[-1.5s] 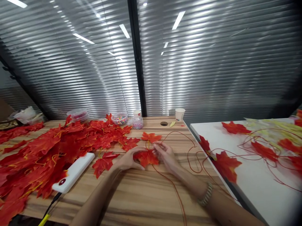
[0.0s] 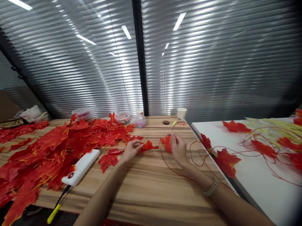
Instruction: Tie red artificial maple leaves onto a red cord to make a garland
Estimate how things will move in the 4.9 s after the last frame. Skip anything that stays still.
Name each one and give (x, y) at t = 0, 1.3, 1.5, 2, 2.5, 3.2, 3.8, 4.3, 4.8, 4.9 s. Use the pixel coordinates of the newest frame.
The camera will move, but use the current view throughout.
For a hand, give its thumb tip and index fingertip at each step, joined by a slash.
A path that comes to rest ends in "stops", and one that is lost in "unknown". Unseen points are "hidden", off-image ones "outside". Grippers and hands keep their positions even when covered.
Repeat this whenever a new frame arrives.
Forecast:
red maple leaf: (148, 146) (163, 168) (165, 168) (170, 170) (159, 169) (144, 165) (130, 146) stops
orange-red maple leaf: (167, 143) (186, 152) (186, 152) (186, 152) (192, 161) (171, 157) (154, 143) (158, 141) stops
red cord: (168, 165) (175, 187) (173, 189) (181, 184) (188, 189) (183, 167) (159, 159) (153, 159) stops
left hand: (144, 145)/(143, 144) (156, 174)/(153, 171) (160, 163)/(164, 162) (162, 167)/(170, 160) (150, 154)/(156, 155) (148, 151)/(155, 150) (144, 143)/(145, 136) (151, 152)/(154, 151) (150, 149)/(152, 149) (149, 148)/(151, 148)
right hand: (173, 135)/(167, 136) (178, 187)/(167, 179) (176, 186)/(167, 179) (185, 180)/(177, 170) (198, 183)/(190, 177) (199, 164)/(194, 163) (163, 133)/(156, 143) (165, 140)/(159, 147) (161, 143)/(156, 148) (160, 144)/(155, 149)

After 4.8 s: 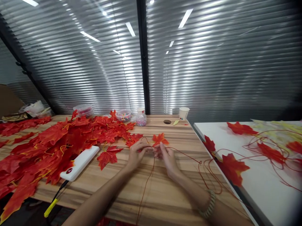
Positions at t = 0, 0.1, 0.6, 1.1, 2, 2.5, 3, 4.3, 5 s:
left hand: (150, 148)/(152, 148) (149, 147)/(151, 147) (149, 147)/(150, 150) (151, 148)/(152, 150) (151, 148)/(151, 151) (151, 149)/(151, 151) (152, 149)/(152, 151) (153, 150)/(153, 156) (152, 151)/(152, 157)
right hand: (161, 143)/(156, 147) (161, 143)/(155, 148) (152, 150)/(150, 149) (153, 150)/(150, 148) (153, 151)/(151, 153) (153, 151)/(151, 153) (152, 152)/(151, 154) stops

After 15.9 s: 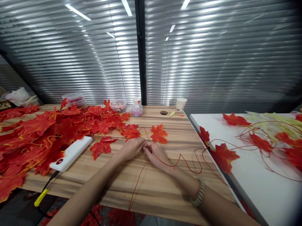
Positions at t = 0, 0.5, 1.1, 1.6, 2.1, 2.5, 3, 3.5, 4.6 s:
orange-red maple leaf: (159, 134) (159, 134) (159, 134) (159, 134) (159, 134) (159, 133) (157, 133) (153, 133) (152, 132)
red cord: (148, 161) (148, 161) (148, 159) (150, 154) (150, 155) (155, 150) (154, 152) (149, 152) (155, 151)
left hand: (144, 143)/(143, 148) (144, 143)/(143, 148) (144, 141)/(145, 145) stops
right hand: (145, 148)/(144, 151) (145, 148)/(143, 151) (146, 145)/(143, 146) (149, 141)/(146, 141) (148, 142)/(144, 142) (148, 143)/(144, 142) (149, 143)/(146, 144) (148, 145)/(148, 149) (149, 141)/(147, 144)

